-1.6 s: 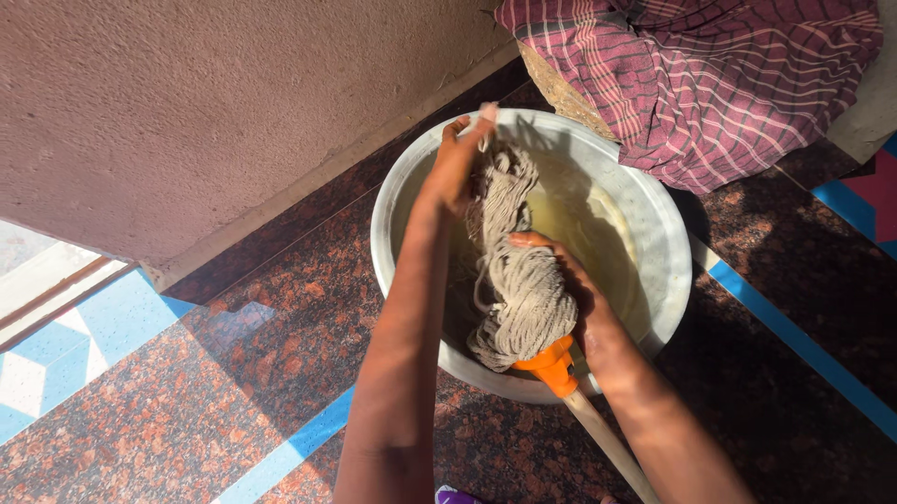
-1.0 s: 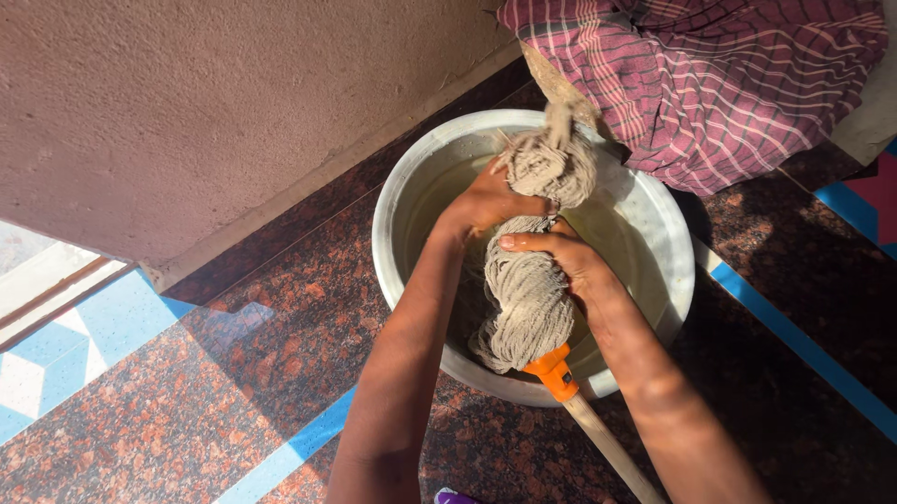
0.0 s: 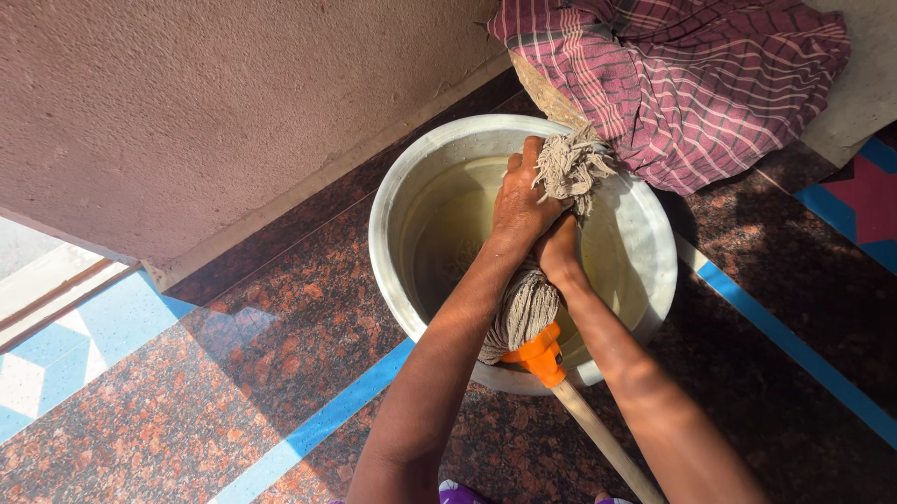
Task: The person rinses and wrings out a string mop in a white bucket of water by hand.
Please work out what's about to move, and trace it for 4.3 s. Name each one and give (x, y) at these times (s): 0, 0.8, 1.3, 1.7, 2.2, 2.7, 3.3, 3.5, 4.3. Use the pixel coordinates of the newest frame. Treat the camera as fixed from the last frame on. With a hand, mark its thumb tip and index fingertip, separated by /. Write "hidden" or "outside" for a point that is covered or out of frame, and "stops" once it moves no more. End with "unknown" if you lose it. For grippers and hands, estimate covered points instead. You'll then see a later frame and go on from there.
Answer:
string mop with orange socket and wooden handle: (527, 308) (659, 285) (647, 285) (608, 303) (649, 283) (648, 285) (648, 284) (649, 284) (613, 263)
left hand: (568, 196)/(542, 141) (552, 233)/(528, 198) (544, 261)/(523, 234) (539, 266)/(518, 240) (533, 263)/(513, 241) (532, 262)/(514, 242) (533, 266)/(517, 245) (533, 262)/(516, 244) (536, 225)/(572, 265)
right hand: (534, 205)/(533, 192) (723, 219)/(746, 205) (731, 241)/(739, 243) (600, 224)/(612, 200) (573, 340)/(566, 288) (574, 323)/(570, 308) (562, 315)/(562, 304) (560, 306)/(560, 298) (558, 216)/(588, 187)

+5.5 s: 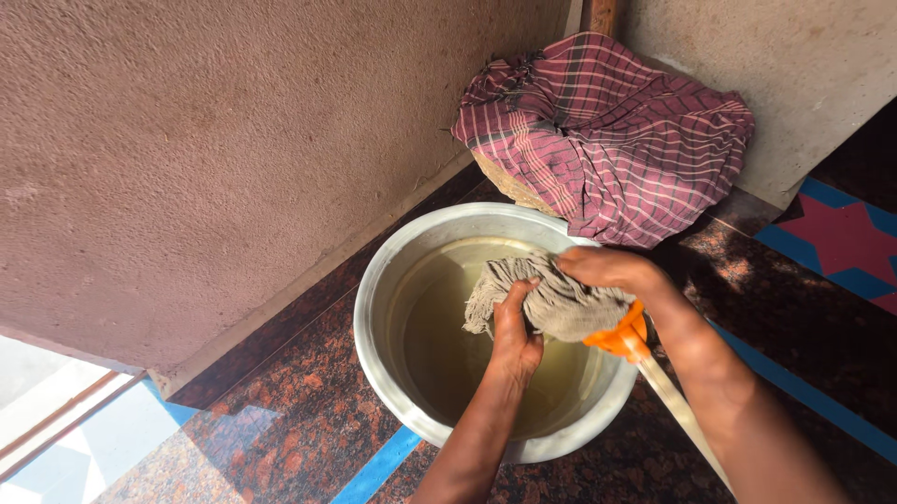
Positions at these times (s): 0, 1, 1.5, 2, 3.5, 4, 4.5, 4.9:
string mop with orange socket and wooden handle: (582, 308) (573, 357) (586, 356) (580, 369) (549, 362) (545, 362) stops
left hand: (535, 281)/(536, 269) (518, 318)/(529, 312) (497, 319)/(533, 331) (487, 305)/(519, 307) (514, 270)/(503, 299) (494, 255)/(483, 283) (470, 282)/(522, 312) (478, 267)/(513, 259)
right hand: (557, 267)/(557, 278) (571, 339)/(570, 348) (567, 324)/(565, 339) (551, 344)/(549, 353) (525, 303)/(507, 330) (515, 322)/(494, 325) (519, 327)/(494, 332) (507, 317)/(491, 314)

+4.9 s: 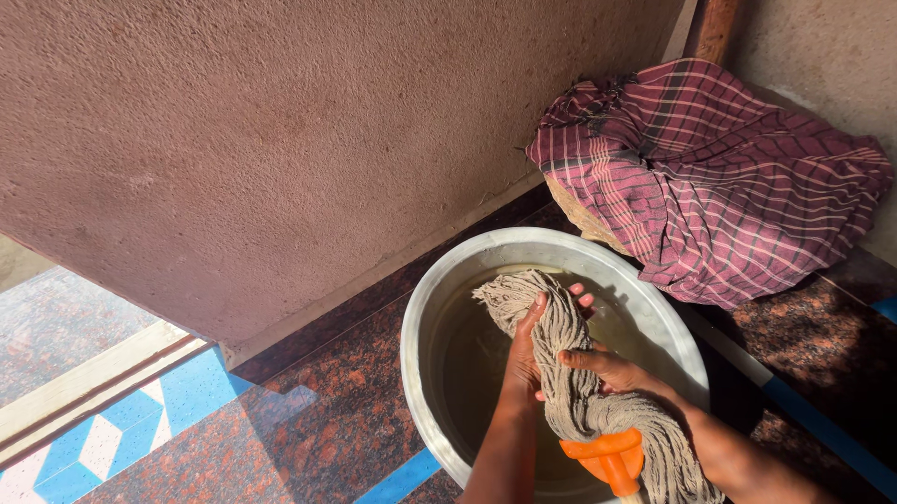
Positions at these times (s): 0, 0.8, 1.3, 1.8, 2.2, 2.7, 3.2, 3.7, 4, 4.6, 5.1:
string mop with orange socket and wooden handle: (591, 406) (585, 419) (582, 424) (567, 435) (563, 437) (568, 432) (569, 427) (567, 438) stops
left hand: (538, 294)/(576, 291) (587, 319)/(568, 325) (581, 332)/(560, 332) (575, 359)/(559, 345) (574, 369)/(552, 310) (507, 292)/(527, 342) (501, 286)/(551, 292) (559, 306)/(559, 301) (566, 309)/(552, 319) (549, 314)/(532, 323) (588, 323)/(541, 331)
right hand: (562, 353)/(544, 345) (543, 369)/(542, 348) (547, 376)/(541, 361) (589, 312)/(541, 330) (574, 322)/(549, 332) (570, 331)/(551, 344) (572, 332)/(537, 333) (535, 357)/(525, 349) (543, 357)/(541, 337) (541, 365)/(531, 347) (566, 338)/(547, 326)

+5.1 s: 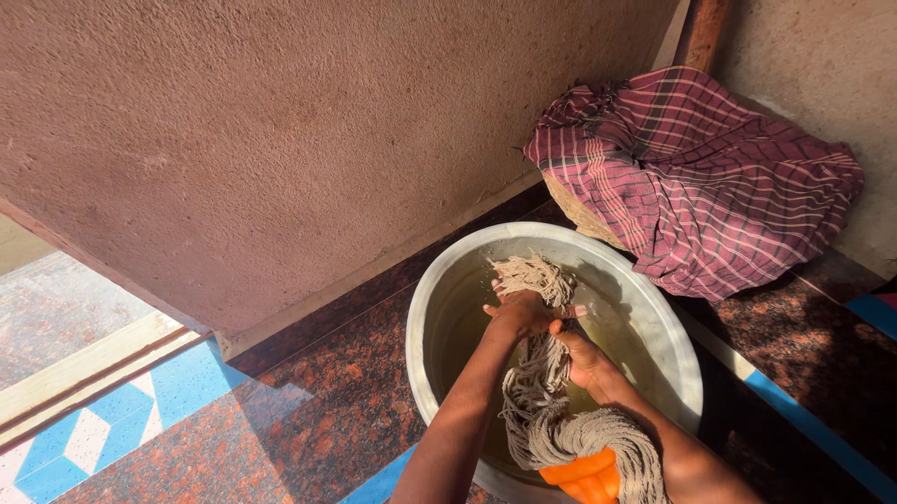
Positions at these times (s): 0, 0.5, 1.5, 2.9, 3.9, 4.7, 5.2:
string mop with orange socket and wooden handle: (554, 423) (555, 426) (559, 431) (566, 431) (562, 431) (561, 436) (571, 442)
left hand: (580, 309)/(535, 319) (544, 281)/(523, 279) (527, 278)/(537, 264) (544, 298)/(536, 276) (517, 307)/(539, 302) (530, 292)/(537, 269) (560, 310)/(549, 290)
right hand: (559, 325)/(541, 315) (539, 337)/(525, 340) (539, 335)/(524, 334) (532, 339)/(545, 336) (537, 358)/(521, 335) (537, 332)/(531, 331) (532, 346)/(541, 318)

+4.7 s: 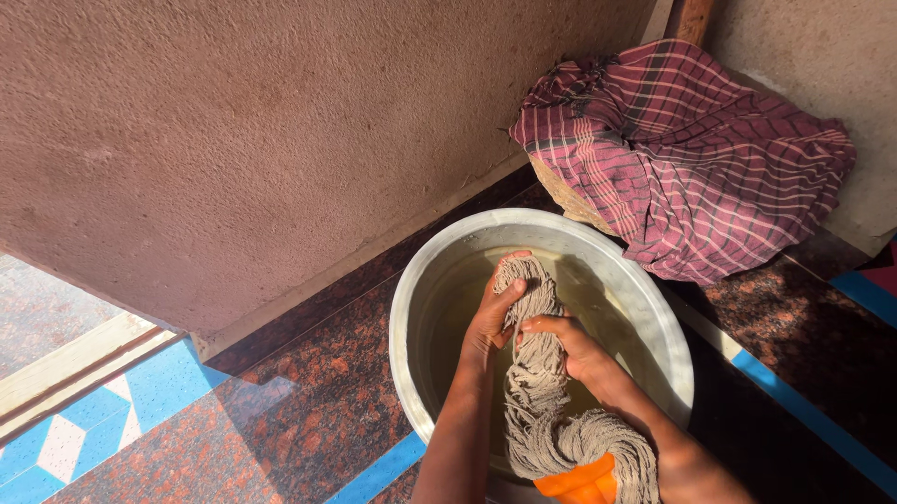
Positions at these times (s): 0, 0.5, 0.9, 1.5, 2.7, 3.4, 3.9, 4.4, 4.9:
string mop with orange socket and wooden handle: (554, 427) (563, 431) (565, 427) (564, 428) (563, 431) (574, 465) (562, 470) (567, 463) (573, 457)
left hand: (519, 281)/(526, 256) (550, 297)/(538, 276) (555, 286)/(522, 262) (545, 290)/(513, 268) (570, 304)/(566, 288) unknown
right hand: (527, 321)/(520, 320) (522, 334)/(530, 305) (532, 321)/(543, 311) (533, 324)/(540, 314) (541, 336)/(541, 321) (544, 318)/(551, 310) (552, 313)/(561, 309) stops

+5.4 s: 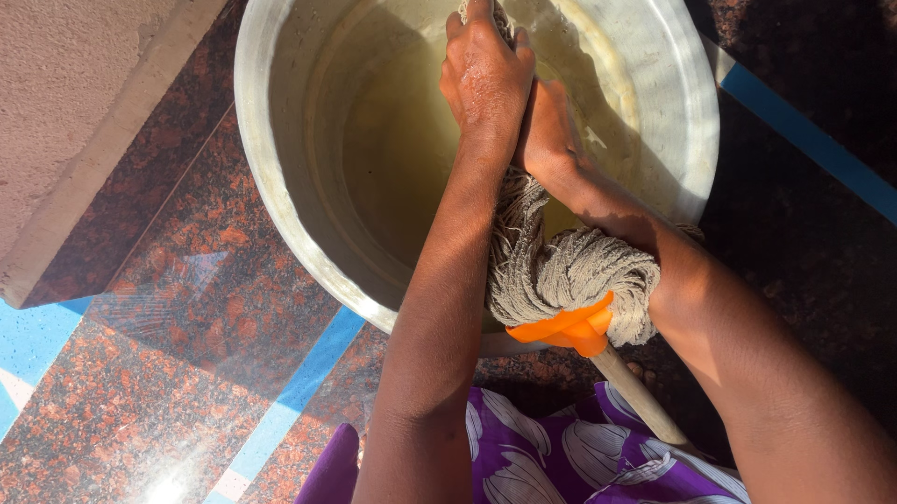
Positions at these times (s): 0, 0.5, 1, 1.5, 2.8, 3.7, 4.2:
string mop with orange socket and wooden handle: (554, 269) (554, 271) (553, 274) (554, 269) (546, 256) (545, 266) (533, 260)
left hand: (520, 36)/(489, 7) (520, 39)/(489, 6) (517, 42)/(488, 14) (515, 48)/(485, 20) (497, 27)/(466, 3) (370, 10)/outside (495, 61)/(489, 6)
right hand: (498, 101)/(504, 94) (499, 104)/(508, 95) (500, 109)/(505, 99) (494, 109)/(505, 94) (496, 115)/(479, 68) (543, 138)/(503, 180) (465, 170)/(455, 147)

